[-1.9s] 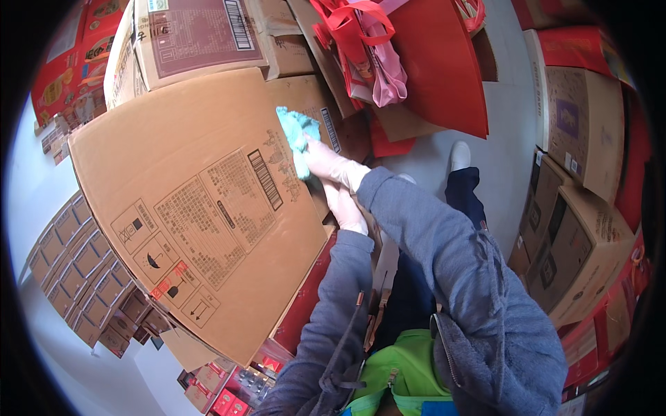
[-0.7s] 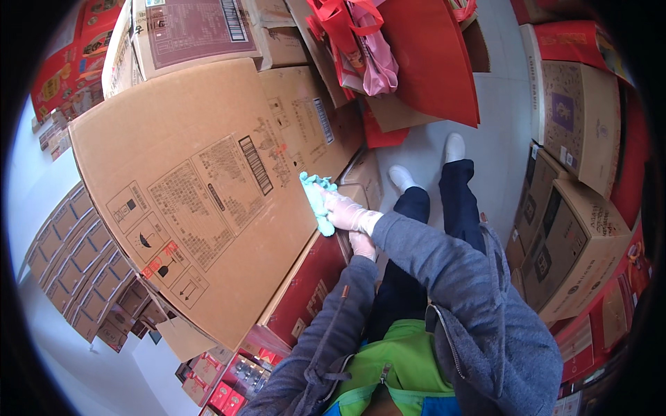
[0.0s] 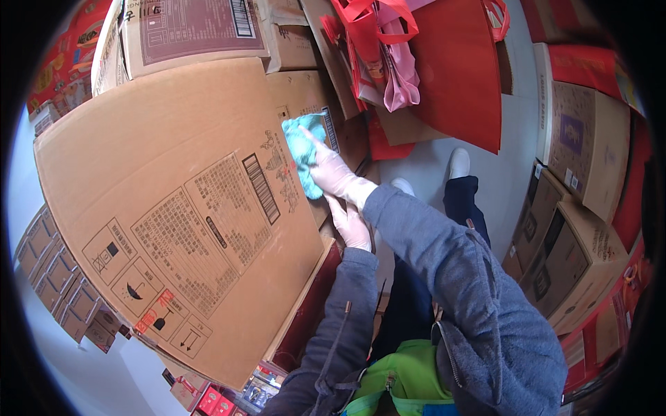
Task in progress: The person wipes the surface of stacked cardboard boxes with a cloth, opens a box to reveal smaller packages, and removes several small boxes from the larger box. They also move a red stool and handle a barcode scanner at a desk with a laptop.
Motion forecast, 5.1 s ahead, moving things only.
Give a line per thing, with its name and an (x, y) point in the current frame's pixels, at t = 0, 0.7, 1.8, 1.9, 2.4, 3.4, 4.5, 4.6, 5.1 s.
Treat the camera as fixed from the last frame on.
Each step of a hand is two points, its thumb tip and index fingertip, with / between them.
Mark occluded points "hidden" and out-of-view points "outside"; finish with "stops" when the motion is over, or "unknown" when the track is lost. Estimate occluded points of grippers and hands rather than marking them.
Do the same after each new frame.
light teal cloth: (303, 149) (313, 109) (337, 185) (334, 189) (323, 193) (316, 172) (146, 117) (144, 96) (238, 97)
left hand: (350, 197)/(323, 186) (347, 165)/(315, 148) (360, 202)/(358, 192) (363, 210)/(349, 197) (355, 218)/(344, 202) (352, 219)/(334, 194) (207, 368)/(129, 310) (169, 344)/(87, 277) (130, 142)/(77, 102)
right hand: (303, 163)/(301, 130) (304, 100)/(306, 91) (330, 162)/(329, 174) (326, 169)/(323, 185) (312, 178)/(311, 190) (317, 173)/(306, 158) (176, 157)/(137, 115) (170, 136)/(130, 92) (238, 95)/(225, 57)

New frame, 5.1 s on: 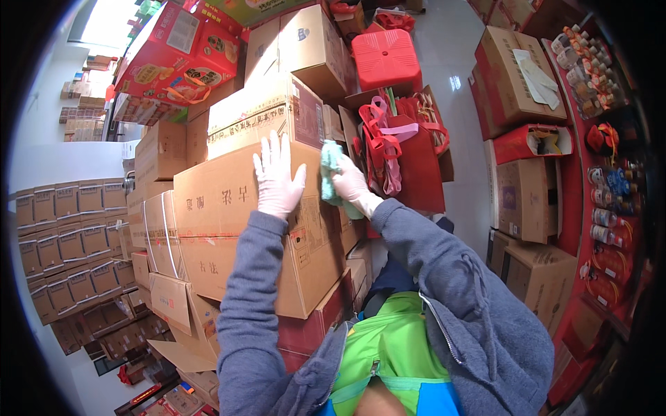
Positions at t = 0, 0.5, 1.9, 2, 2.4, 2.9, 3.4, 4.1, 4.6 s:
light teal cloth: (331, 172) (354, 144) (251, 134) (262, 130) (248, 141) (217, 153) (214, 134) (245, 112) (267, 107)
left hand: (302, 168)/(281, 136) (291, 155)/(278, 125) (261, 155)/(228, 141) (263, 158)/(229, 143) (268, 155)/(235, 142) (269, 155)/(239, 143) (265, 154)/(237, 143) (263, 158)/(236, 143) (259, 162)/(233, 149)
right hand: (332, 171)/(328, 153) (354, 140)/(354, 130) (267, 136)/(249, 131) (287, 148)/(262, 140) (269, 153)/(251, 149) (231, 159)/(227, 152) (220, 126)/(218, 124) (255, 107)/(250, 102) (282, 107)/(275, 98)

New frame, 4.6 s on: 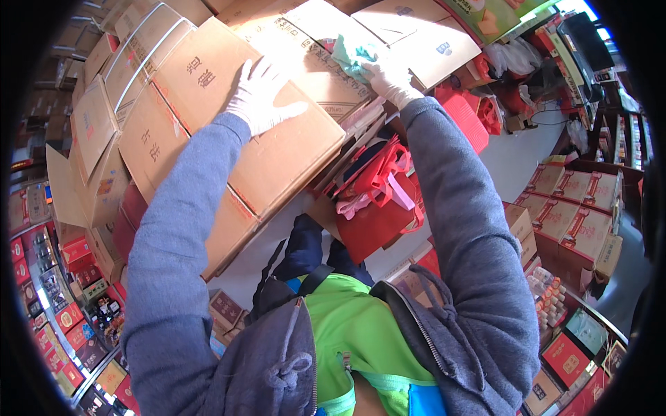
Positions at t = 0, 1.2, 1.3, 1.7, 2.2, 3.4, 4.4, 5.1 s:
light teal cloth: (352, 57) (402, 62) (414, 74) (399, 77) (370, 107) (364, 113) (415, 118) (383, 139)
cardboard box with maroon label: (317, 57) (317, 57) (317, 57) (317, 57) (317, 57) (317, 57) (336, 50) (335, 61)
left hand: (295, 106)/(291, 66) (294, 106)/(290, 66) (293, 107)/(290, 67) (287, 111)/(289, 66) (283, 110)/(290, 67) (302, 106)/(298, 65) (354, 70)/(342, 63) (290, 64)/(294, 53)
right hand: (361, 74)/(367, 61) (403, 74)/(406, 66) (415, 76)/(415, 70) (392, 81)/(399, 77) (354, 113)/(359, 109) (363, 120)/(361, 108) (416, 131)/(421, 107) (391, 145)/(394, 118)

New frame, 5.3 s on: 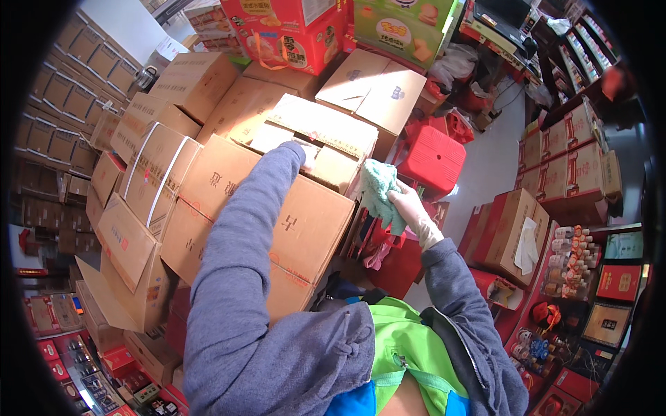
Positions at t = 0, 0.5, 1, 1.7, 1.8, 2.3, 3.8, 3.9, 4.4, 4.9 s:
light teal cloth: (380, 192) (384, 180) (360, 179) (359, 188) (359, 187) (361, 188) (390, 174) (355, 167) (319, 195) (319, 195)
cardboard box with maroon label: (318, 140) (315, 142) (317, 132) (323, 145) (324, 146) (311, 143) (306, 148) stops
left hand: (305, 170)/(307, 162) (313, 174)/(315, 161) (322, 178)/(340, 172) (279, 153)/(272, 146) (280, 152)/(273, 144) (244, 121)/(241, 118) (360, 156)/(349, 124) (339, 160)/(325, 125) (274, 213)/(261, 188) (393, 246)/(388, 221)
right hand: (390, 196)/(384, 176) (390, 183)/(389, 162) (369, 173)/(350, 143) (374, 181)/(354, 151) (374, 180)/(354, 150) (376, 184)/(356, 148) (397, 193)/(401, 167) (366, 198)/(366, 166) (374, 233)/(368, 212) (452, 239)/(454, 231)

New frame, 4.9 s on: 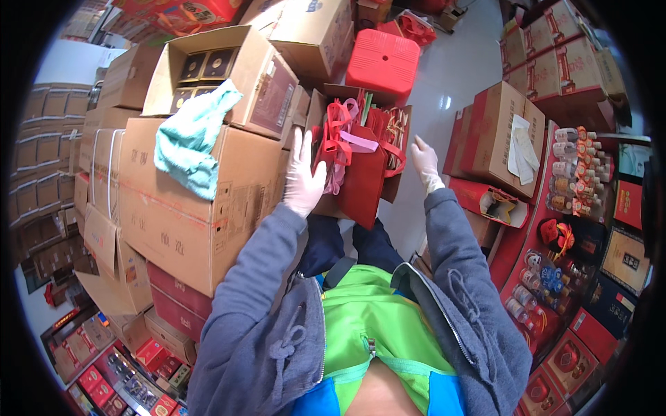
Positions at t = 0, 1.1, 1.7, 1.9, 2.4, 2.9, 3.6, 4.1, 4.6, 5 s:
open cardboard box of gift bags: (359, 151) (358, 150) (359, 157) (370, 170) (417, 205) (428, 226) (440, 245) (425, 216) stops
red fabric bag with gold print: hidden hidden hidden hidden (339, 194) (339, 194) (338, 195) (361, 186) (359, 197) (371, 213)
left hand: (314, 163)/(299, 135) (306, 174)/(304, 170) (315, 175)/(311, 171) (323, 184)/(322, 177) (367, 224)/(367, 215) (374, 241)/(369, 232) (322, 199)/(306, 194) (338, 189)/(337, 184) (331, 185)/(332, 179) (360, 239)/(369, 218)
right hand: (411, 144)/(415, 135) (401, 166)/(402, 166) (398, 175)/(402, 179) (407, 193)/(410, 197) (450, 227)/(446, 228) (468, 250)/(468, 249) (490, 296)/(494, 291) (414, 225)/(433, 205) (372, 202)/(384, 194) (384, 212)/(374, 207)

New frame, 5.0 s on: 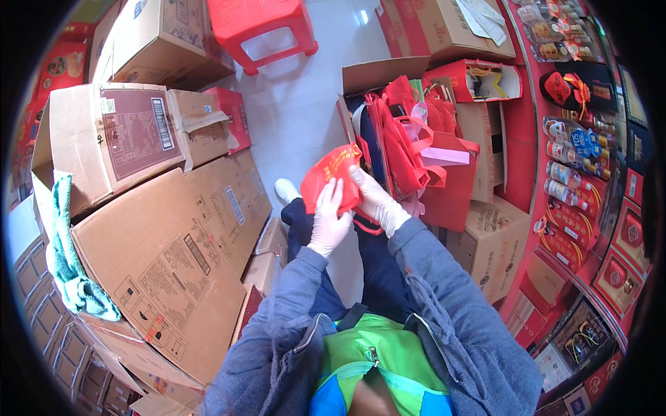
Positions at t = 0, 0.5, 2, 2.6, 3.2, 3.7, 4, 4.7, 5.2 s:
red fabric bag with gold print: (333, 179) (423, 190) (398, 153) (391, 130) hidden hidden hidden hidden hidden
left hand: (344, 213)/(339, 182) (397, 187)/(390, 173) (393, 187)/(384, 180) (309, 103)/(297, 94) (186, 100)/(184, 92) (208, 39)/(209, 35) (207, 20)/(210, 16) (226, 29)/(216, 43) (232, 33)/(226, 36)
right hand: (352, 165)/(337, 164) (439, 175)/(437, 166) (388, 178)/(383, 170) (318, 149)/(319, 136) (324, 78)/(328, 75) (354, 22)/(360, 22) outside (289, 2)/outside (287, 8)/(298, 7)

